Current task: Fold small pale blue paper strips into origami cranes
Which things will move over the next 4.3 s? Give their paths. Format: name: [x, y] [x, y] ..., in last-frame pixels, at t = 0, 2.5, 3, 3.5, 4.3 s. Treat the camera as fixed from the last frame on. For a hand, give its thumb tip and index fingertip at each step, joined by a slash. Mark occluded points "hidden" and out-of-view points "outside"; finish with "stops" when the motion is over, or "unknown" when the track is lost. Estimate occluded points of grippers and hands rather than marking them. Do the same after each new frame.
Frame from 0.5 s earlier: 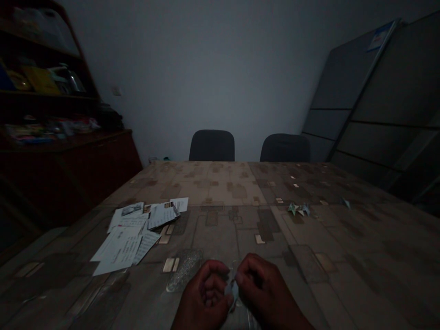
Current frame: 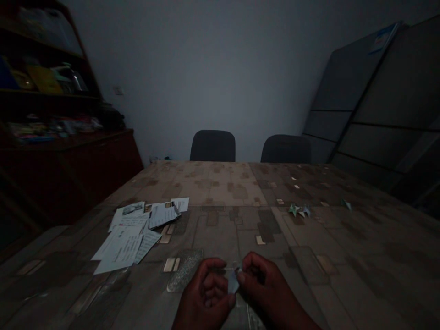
pale blue folded origami paper: [233, 283] [241, 290] [241, 287] [241, 279] [243, 279]
right hand: [238, 277]/[243, 282] [245, 275]/[240, 276] [243, 273]/[242, 272] [249, 268]/[245, 268] [247, 262]/[244, 266]

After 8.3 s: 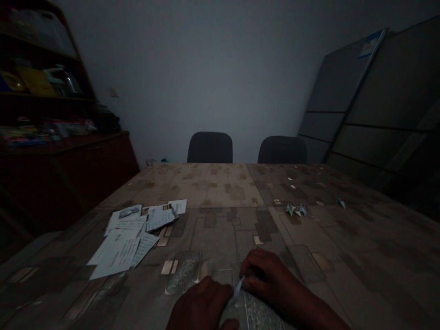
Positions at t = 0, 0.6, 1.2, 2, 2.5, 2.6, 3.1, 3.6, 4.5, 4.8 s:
pale blue folded origami paper: [237, 291] [233, 295] [226, 279] [227, 291] [230, 301] [230, 301] [230, 304] [230, 303] [233, 287] [233, 287]
left hand: [223, 314]/[227, 301] [224, 299]/[228, 303] [227, 288]/[227, 285] [226, 286]/[222, 305] [221, 305]/[223, 316] [221, 303]/[223, 315] [223, 304]/[220, 313] [223, 298]/[220, 310] [224, 301]/[220, 302] [226, 289]/[226, 295]
right hand: [249, 286]/[244, 283] [240, 283]/[237, 289] [239, 281]/[234, 285] [234, 289]/[234, 275] [239, 286]/[237, 293] [243, 284]/[240, 291] [251, 266]/[251, 277] [248, 266]/[250, 277] [240, 282]/[236, 280] [237, 282]/[236, 289]

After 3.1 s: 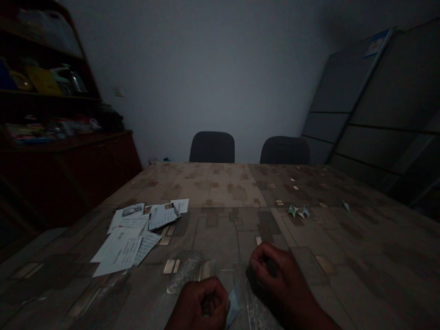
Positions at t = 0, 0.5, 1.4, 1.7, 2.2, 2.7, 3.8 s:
pale blue folded origami paper: [232, 305] [232, 304] [235, 288] [235, 288] [230, 277] [233, 279] [230, 281]
left hand: [224, 305]/[221, 314] [225, 299]/[222, 311] [226, 302]/[221, 303] [228, 290]/[228, 296] [230, 284]/[223, 294] [233, 289]/[226, 300] [228, 282]/[222, 281]
right hand: [253, 268]/[254, 278] [250, 267]/[252, 279] [242, 284]/[238, 281] [239, 283]/[238, 290] [229, 290]/[234, 283] [234, 291]/[238, 286] [235, 279]/[233, 279]

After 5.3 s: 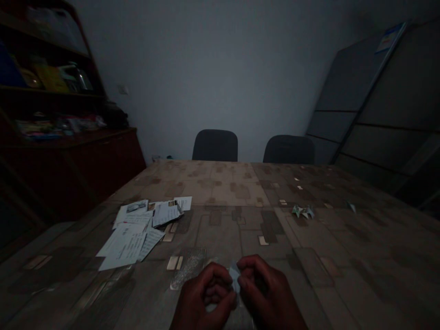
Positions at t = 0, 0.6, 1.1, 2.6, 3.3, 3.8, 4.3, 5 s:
left hand: [232, 296]/[230, 291] [231, 295]/[230, 289] [233, 291]/[231, 290] [230, 289]/[223, 281] [227, 286]/[223, 284] [226, 288]/[228, 283] [228, 291]/[233, 289] [229, 297]/[227, 302]
right hand: [241, 279]/[237, 275] [241, 278]/[237, 272] [242, 276]/[237, 271] [237, 282]/[234, 277] [239, 293]/[227, 278] [243, 293]/[228, 275] [245, 287]/[230, 274] [244, 291]/[231, 282]

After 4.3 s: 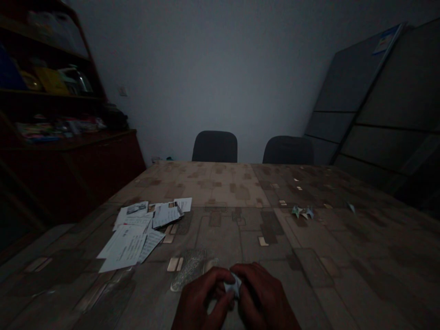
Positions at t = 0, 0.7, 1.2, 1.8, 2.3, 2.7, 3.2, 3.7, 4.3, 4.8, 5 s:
pale blue folded origami paper: [233, 286] [233, 283] [232, 281] [232, 276] [229, 277] [231, 277] [229, 279] [230, 285] [232, 283] stops
left hand: [228, 292]/[234, 290] [230, 298]/[228, 304] [230, 298]/[231, 294] [234, 295]/[226, 284] [226, 290]/[223, 282] [230, 280]/[227, 268] [230, 285]/[225, 267] [225, 291]/[226, 262] [229, 289]/[232, 267] [229, 282]/[229, 272] [230, 285]/[232, 277]
right hand: [246, 288]/[230, 275] [244, 292]/[231, 283] [243, 289]/[232, 283] [241, 286]/[237, 287] [241, 291]/[237, 290] [243, 294]/[237, 289] [243, 296]/[236, 293] [241, 297]/[237, 297] [244, 291]/[237, 284] [245, 293]/[239, 285] [245, 300]/[237, 280]

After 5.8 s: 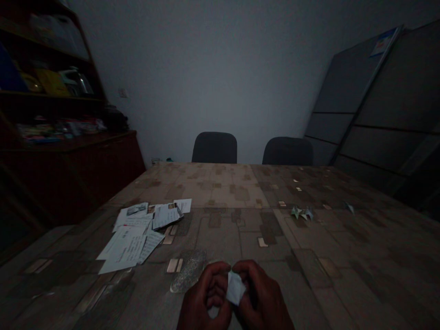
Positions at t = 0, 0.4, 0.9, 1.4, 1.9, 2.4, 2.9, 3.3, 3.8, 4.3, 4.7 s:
pale blue folded origami paper: [235, 288] [234, 288] [232, 291] [236, 293] [236, 291] [237, 288] [238, 290] [234, 284] [235, 295] [235, 299] [232, 297]
left hand: [233, 299]/[230, 275] [232, 304]/[227, 272] [228, 278]/[226, 267] [229, 279]/[225, 260] [235, 287]/[230, 270] [234, 287]/[232, 272] [236, 300]/[238, 281] [232, 294]/[236, 280] [238, 300]/[239, 291] [235, 303]/[237, 297] [231, 304]/[235, 295]
right hand: [244, 297]/[233, 280] [246, 297]/[234, 287] [243, 293]/[235, 290] [242, 293]/[233, 296] [242, 298]/[235, 288] [247, 293]/[239, 291] [250, 300]/[242, 292] [245, 294]/[237, 286] [247, 288]/[240, 293] [247, 289]/[241, 292] [250, 295]/[242, 296]

